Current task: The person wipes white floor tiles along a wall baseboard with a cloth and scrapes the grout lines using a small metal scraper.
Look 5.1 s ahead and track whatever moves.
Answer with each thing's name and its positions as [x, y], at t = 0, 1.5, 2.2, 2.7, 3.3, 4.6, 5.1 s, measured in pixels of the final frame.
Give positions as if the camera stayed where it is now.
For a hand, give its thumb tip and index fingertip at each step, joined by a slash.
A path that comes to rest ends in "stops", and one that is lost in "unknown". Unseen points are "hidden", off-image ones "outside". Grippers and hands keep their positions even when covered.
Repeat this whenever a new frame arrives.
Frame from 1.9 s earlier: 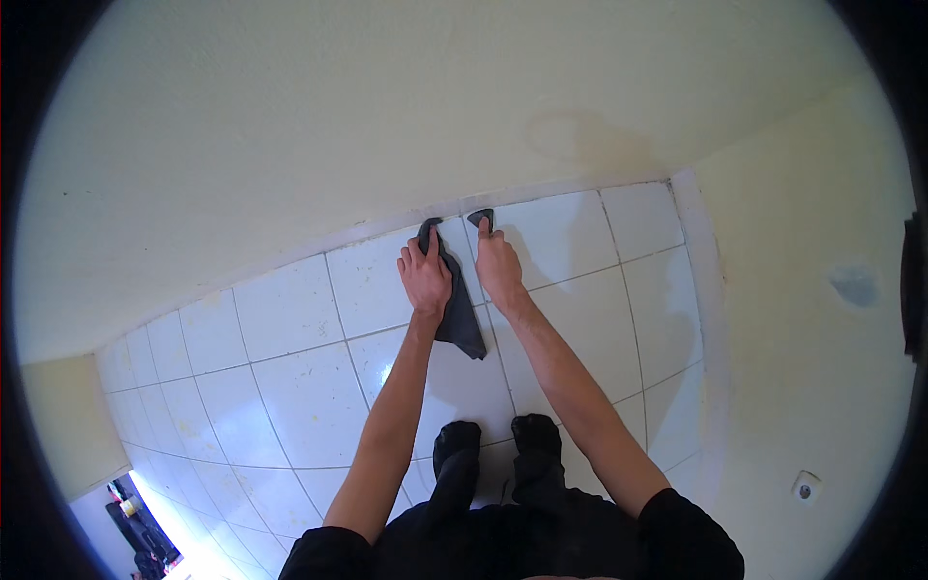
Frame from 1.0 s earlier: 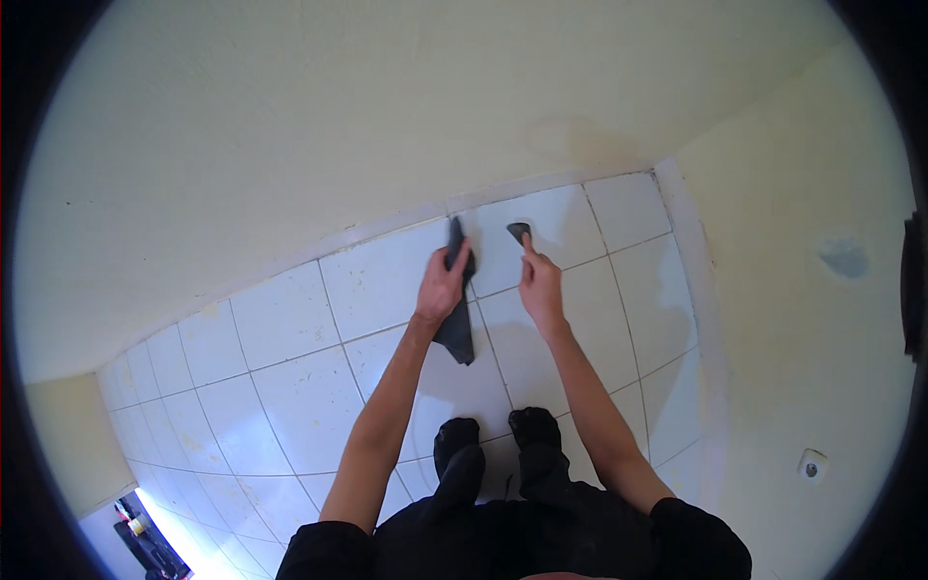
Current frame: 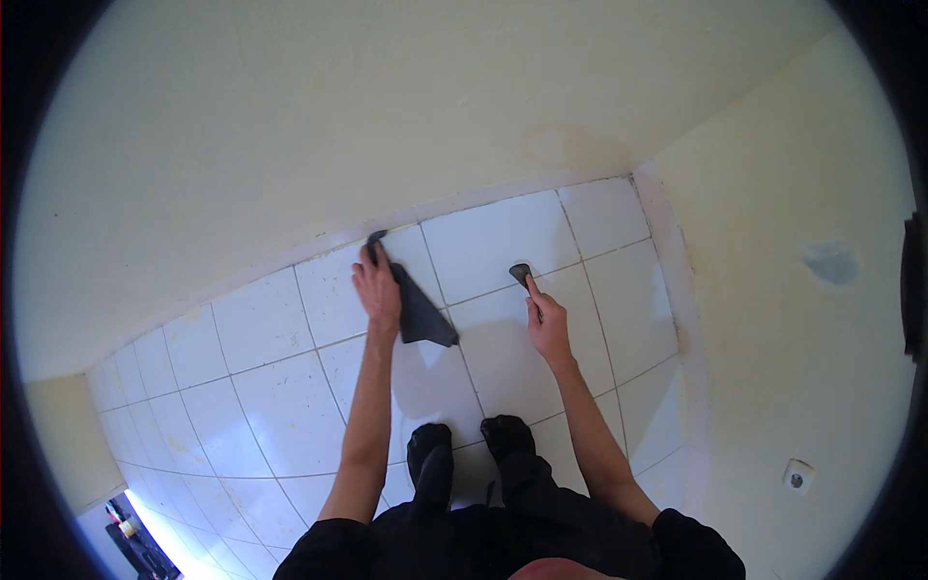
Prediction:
dark grey cloth: [415, 304] [460, 286] [424, 315] [487, 280] [390, 267] [370, 284] [405, 266]
small metal scraper: [522, 275] [558, 334] [564, 322] [586, 326] [578, 321] [578, 320] [541, 306]
left hand: [382, 278]/[376, 245] [497, 244]/[497, 214] [460, 312]/[470, 276] [543, 246]/[548, 225] [377, 267]/[378, 240] [419, 246]/[427, 228] [397, 268]/[410, 259]
right hand: [528, 300]/[530, 275] [560, 347]/[551, 362] [563, 335]/[551, 347] [580, 339]/[567, 349] [570, 336]/[562, 347] [571, 337]/[564, 347] [544, 318]/[533, 327]

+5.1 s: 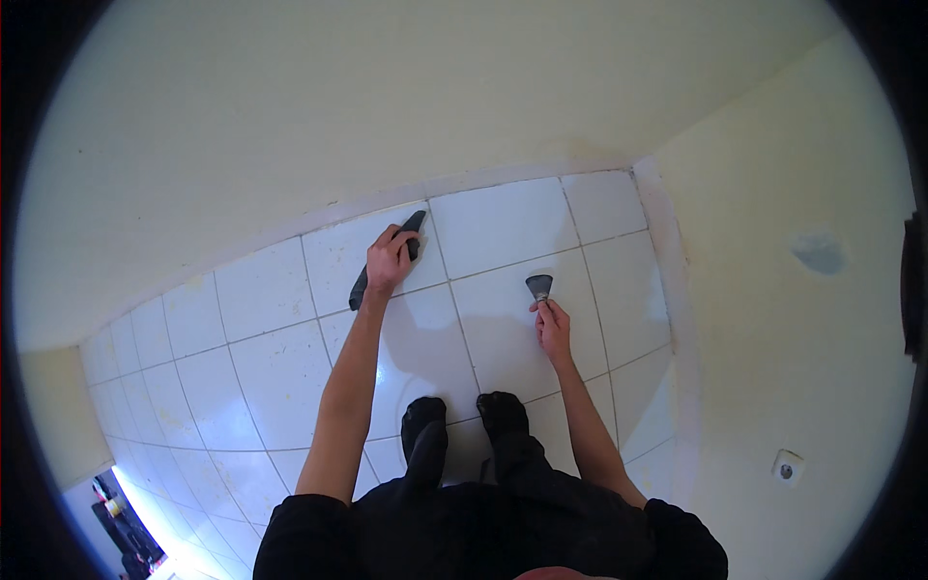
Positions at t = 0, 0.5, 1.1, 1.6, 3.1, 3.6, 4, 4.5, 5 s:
dark grey cloth: [410, 242] [471, 258] [451, 267] [477, 262] [411, 288] [522, 322] [600, 231] [553, 261] [395, 296]
small metal scraper: [539, 289] [585, 299] [561, 199] [584, 290] [580, 295] [606, 335] [594, 344] [593, 347] [600, 334]
left hand: [403, 244]/[416, 235] [532, 253]/[554, 244] [499, 227]/[512, 208] [534, 278]/[550, 273] [390, 243]/[396, 218] [539, 286]/[565, 259] [613, 254]/[628, 243] [549, 213]/[559, 187] [370, 268]/[373, 233]
right hand: [542, 300]/[531, 309] [586, 312]/[575, 319] [562, 206]/[561, 224] [579, 298]/[573, 312] [572, 305]/[567, 317] [595, 340]/[588, 349] [579, 350]/[577, 354] [574, 351]/[575, 354] [583, 343]/[581, 347]

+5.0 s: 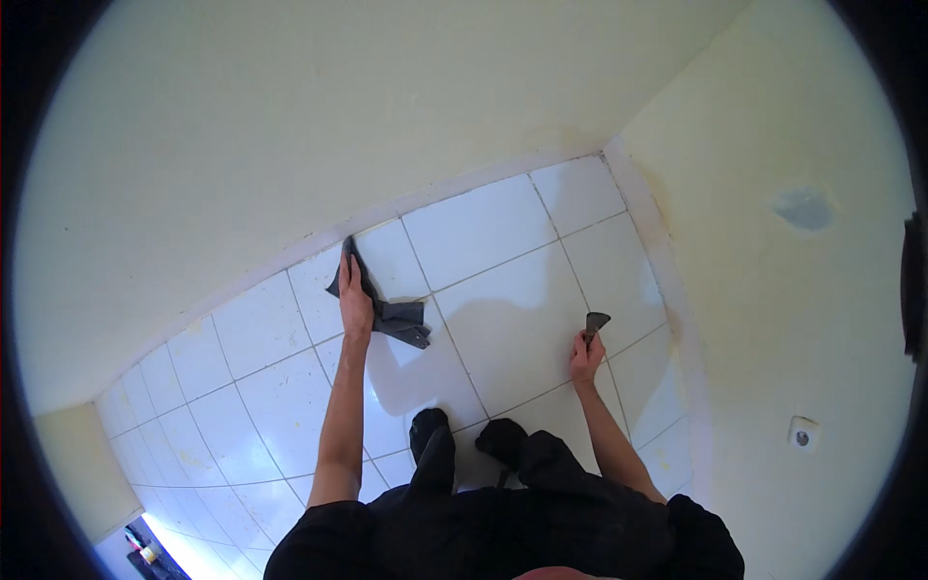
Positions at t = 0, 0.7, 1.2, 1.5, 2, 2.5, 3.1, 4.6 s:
dark grey cloth: [386, 313] [461, 273] [468, 290] [399, 305] [355, 301] [356, 346] [415, 361] [405, 337]
small metal scraper: [594, 323] [597, 321] [600, 325] [601, 321] [554, 312] [417, 343] [597, 319] [634, 371]
left hand: [358, 289]/[356, 255] [517, 246]/[542, 228] [459, 239]/[470, 205] [373, 280]/[375, 240] [339, 285]/[342, 261] [337, 319]/[344, 302] [415, 338]/[424, 326] [387, 310]/[381, 271]
right hand: [578, 335]/[577, 339] [581, 334]/[581, 337] [581, 336]/[582, 340] [582, 334]/[583, 338] [562, 329]/[552, 331] [446, 358]/[436, 337] [588, 337]/[579, 336] [625, 377]/[612, 380]

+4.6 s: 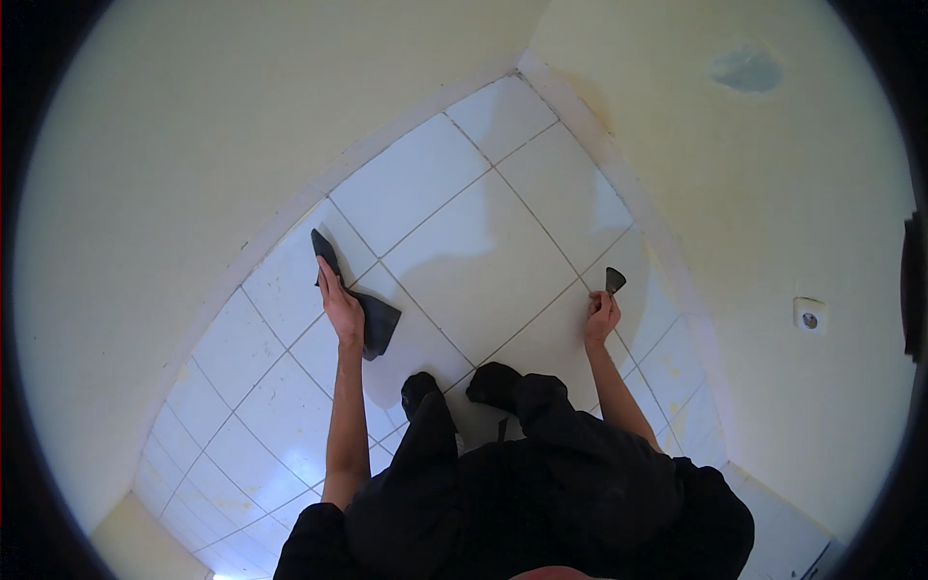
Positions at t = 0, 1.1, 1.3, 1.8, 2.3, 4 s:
dark grey cloth: [368, 312] [382, 279] [381, 283] [454, 304] [367, 203] [484, 321]
small metal scraper: [613, 281] [610, 283] [610, 284] [610, 283] [610, 282] [550, 300]
left hand: [344, 292]/[324, 256] [356, 249]/[351, 208] [351, 268]/[345, 226] [511, 301]/[539, 287] [367, 240]/[372, 199] [526, 360]/[550, 360]
right hand: [605, 291]/[593, 296] [605, 292]/[590, 297] [603, 293]/[589, 298] [603, 294]/[590, 299] [602, 292]/[591, 297] [560, 321]/[562, 299]

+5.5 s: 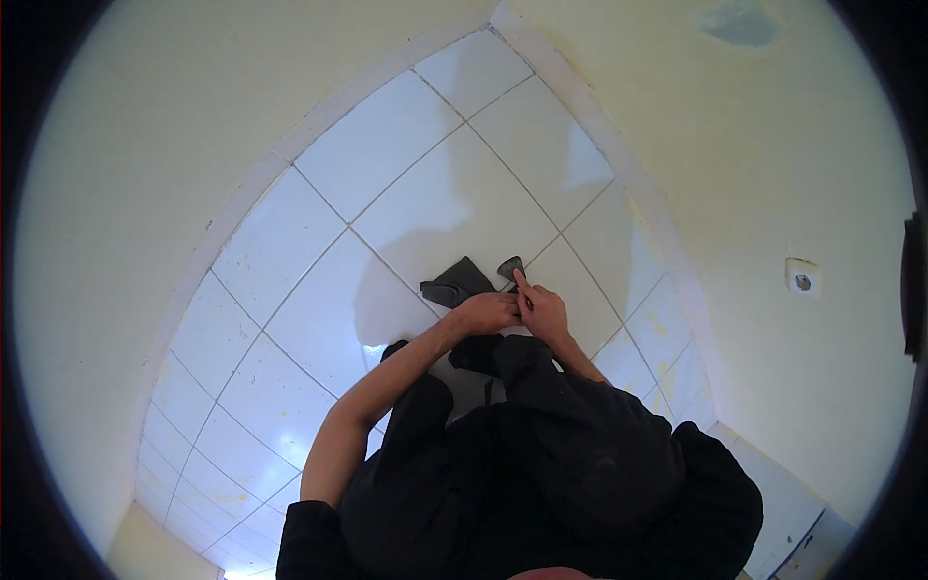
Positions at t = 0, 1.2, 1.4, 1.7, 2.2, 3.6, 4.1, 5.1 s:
dark grey cloth: [461, 284] [460, 285] [460, 285] [457, 284] [452, 246] [485, 303] stops
small metal scraper: [513, 271] [501, 261] [502, 260] [536, 244] [580, 257] [512, 269] [513, 267] [503, 265]
left hand: [507, 323]/[522, 322] [499, 322]/[512, 320] [503, 322]/[517, 320] [508, 319]/[530, 318] [510, 243]/[533, 223] [534, 338]/[541, 328] stops
right hand: [520, 297]/[516, 269] [507, 289]/[503, 262] [508, 288]/[504, 260] [539, 271]/[538, 248] [579, 282]/[587, 260] [520, 296]/[516, 269] [520, 295]/[517, 269] [513, 291]/[507, 265]

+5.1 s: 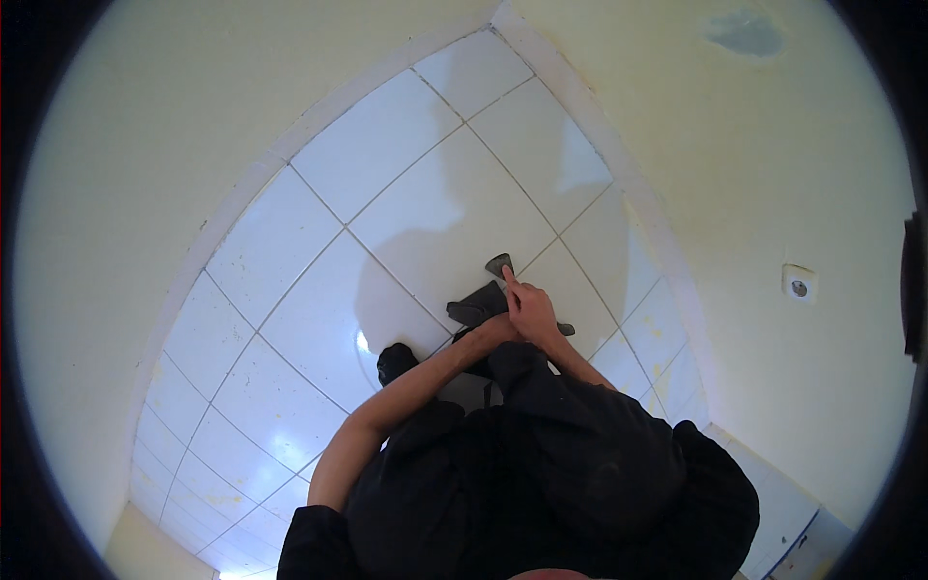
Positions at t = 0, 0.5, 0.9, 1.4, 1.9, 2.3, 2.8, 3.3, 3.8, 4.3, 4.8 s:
dark grey cloth: [480, 304] [481, 304] [480, 303] [480, 303] [478, 303] [479, 303] [479, 303] [481, 303] [479, 303] [430, 219] [472, 242]
small metal scraper: [500, 267] [499, 264] [498, 261] [498, 251] [496, 249] [500, 248] [503, 248] [518, 232] [517, 229] [602, 236] [591, 242]
left hand: [529, 343]/[538, 329] [530, 342]/[538, 330] [529, 340]/[537, 329] [531, 340]/[537, 329] [532, 338]/[537, 328] [531, 339]/[535, 330] [537, 336]/[541, 326] [536, 338]/[555, 332] [528, 337]/[550, 333] [475, 202]/[493, 172] [526, 244]/[551, 228]
right hand: [509, 293]/[504, 266] [507, 291]/[503, 265] [505, 288]/[503, 260] [506, 279]/[502, 252] [506, 277]/[502, 251] [508, 275]/[504, 249] [511, 272]/[508, 249] [524, 255]/[520, 231] [521, 250]/[519, 229] [599, 256]/[607, 236] [589, 264]/[597, 243]

